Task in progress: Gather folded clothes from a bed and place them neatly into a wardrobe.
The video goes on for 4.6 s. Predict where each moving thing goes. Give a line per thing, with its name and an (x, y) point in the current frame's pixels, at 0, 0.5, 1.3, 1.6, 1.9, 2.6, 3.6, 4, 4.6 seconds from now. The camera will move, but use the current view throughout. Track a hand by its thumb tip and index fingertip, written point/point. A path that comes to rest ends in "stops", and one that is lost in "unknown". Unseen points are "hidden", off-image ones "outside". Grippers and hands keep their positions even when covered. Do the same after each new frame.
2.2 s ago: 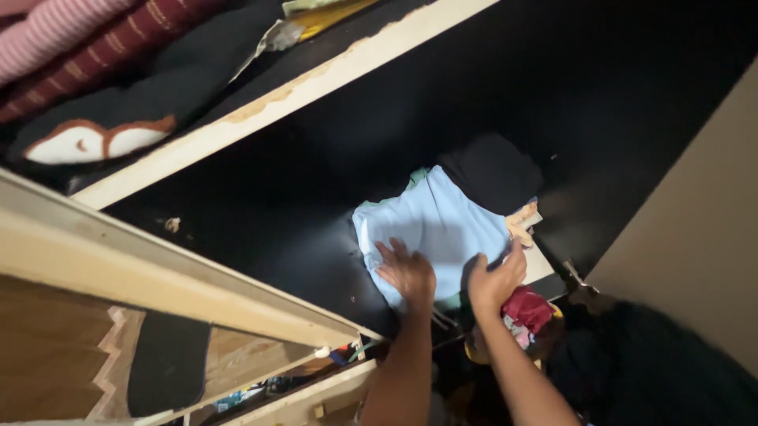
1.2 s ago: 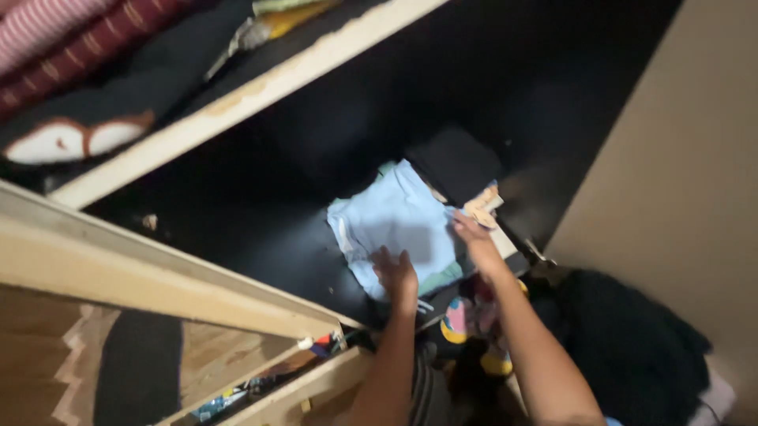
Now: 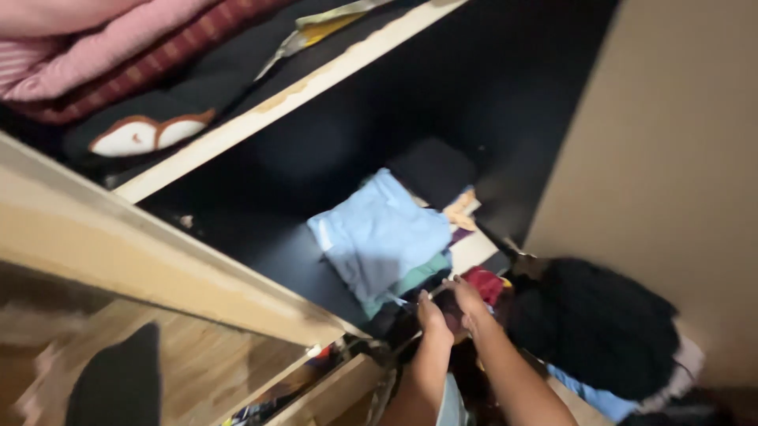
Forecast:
folded rust-red garment: hidden hidden hidden hidden hidden hidden outside outside (585, 253)
left hand: (421, 291)/(434, 287) (530, 273)/(536, 269) outside unknown
right hand: (445, 279)/(446, 277) (606, 307)/(593, 290) unknown

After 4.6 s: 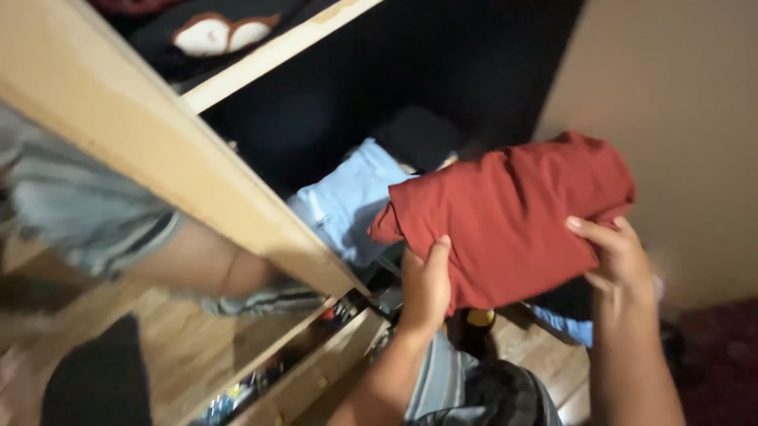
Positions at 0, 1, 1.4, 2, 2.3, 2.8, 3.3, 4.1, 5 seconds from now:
folded rust-red garment: (509, 222) (355, 175) (346, 180) stops
left hand: (445, 239)/(446, 223) (365, 219)/(320, 218) (357, 198)/(332, 193) (363, 202)/(342, 199) (384, 211)/(374, 205) (540, 218)/(539, 211) outside outside outside
right hand: (575, 223)/(573, 183) (396, 185)/(397, 170) (366, 189)/(356, 173) (380, 199)/(375, 186) (418, 190)/(412, 180) (605, 232)/(599, 215) outside outside outside

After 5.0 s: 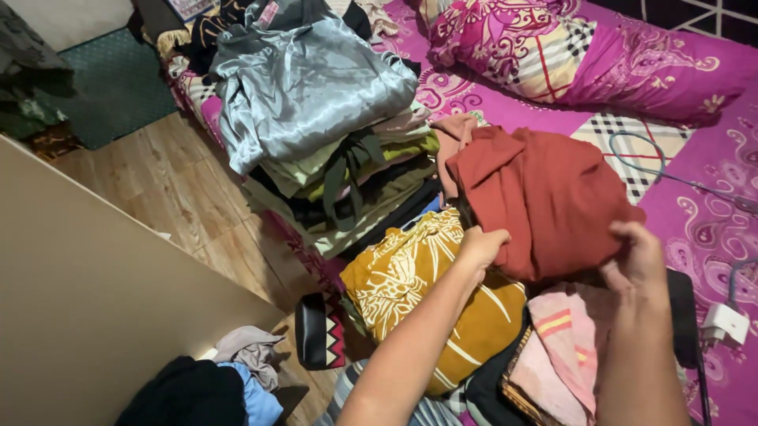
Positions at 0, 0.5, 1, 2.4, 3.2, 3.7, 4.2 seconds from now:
folded rust-red garment: (547, 201) (556, 213) (490, 269) outside outside outside outside
left hand: (508, 234)/(502, 233) (501, 237)/(509, 209) (433, 310)/(436, 259) outside outside outside outside
right hand: (618, 223)/(610, 210) (591, 230)/(587, 198) (537, 256)/(516, 210) outside outside outside outside

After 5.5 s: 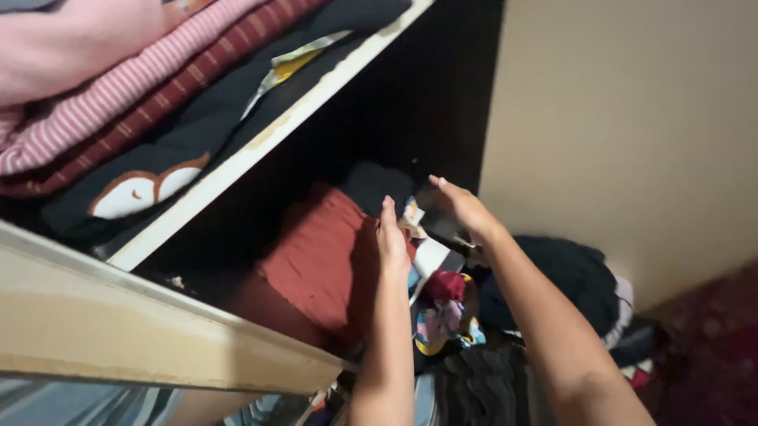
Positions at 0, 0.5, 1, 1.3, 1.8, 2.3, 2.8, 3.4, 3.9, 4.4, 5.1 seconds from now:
left hand: (385, 204)/(393, 197) (573, 224)/(578, 214) outside outside unknown
right hand: (443, 181)/(430, 177) (681, 235)/(643, 221) outside outside unknown

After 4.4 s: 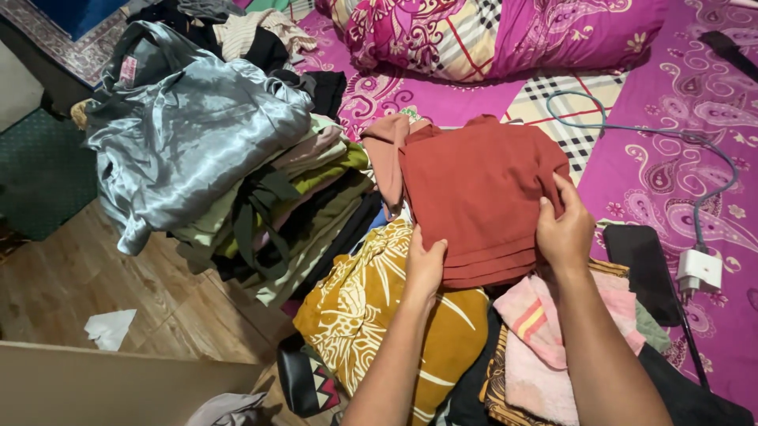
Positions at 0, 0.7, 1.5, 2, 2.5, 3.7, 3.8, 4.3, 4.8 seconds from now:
folded rust-red layered garment: (483, 201) (480, 196) (479, 181) (511, 183) (533, 234) (400, 322) (396, 326) outside outside
left hand: (445, 240)/(429, 218) (470, 259)/(475, 227) (458, 231)/(456, 198) (435, 251)/(405, 238) (462, 249)/(468, 239) (322, 399)/(329, 374) outside/(305, 401) outside outside
right hand: (545, 197)/(555, 174) (551, 195)/(563, 175) (573, 195)/(538, 187) (554, 208)/(542, 198) (679, 221)/(590, 218) (478, 301)/(450, 294) (464, 316)/(441, 294) outside outside

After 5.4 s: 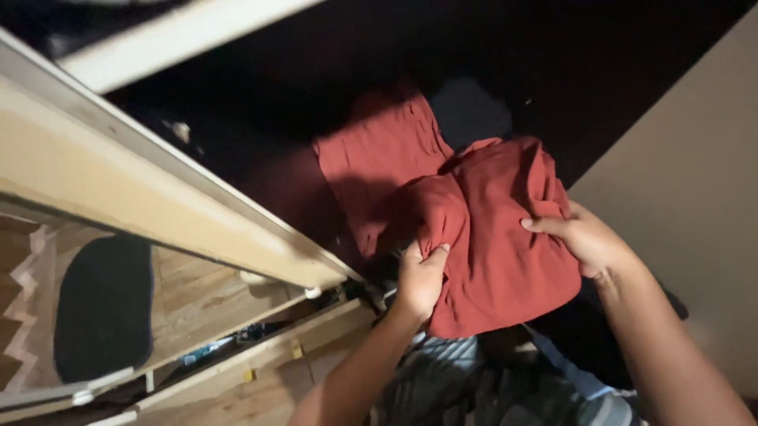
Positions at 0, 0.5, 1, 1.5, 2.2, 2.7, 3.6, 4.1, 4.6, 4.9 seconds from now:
folded rust-red layered garment: (495, 237) (442, 161) (367, 177) (376, 175) (376, 175) (376, 175) hidden hidden hidden hidden
left hand: (445, 242)/(445, 228) (404, 180)/(404, 184) (378, 192)/(347, 173) (365, 187)/(343, 174) (374, 197)/(364, 192) (520, 209)/(513, 192) outside outside outside outside
right hand: (529, 224)/(517, 204) (479, 150)/(468, 129) (405, 170)/(415, 142) (377, 178)/(372, 154) (389, 170)/(386, 150) (575, 243)/(582, 216) outside outside outside outside

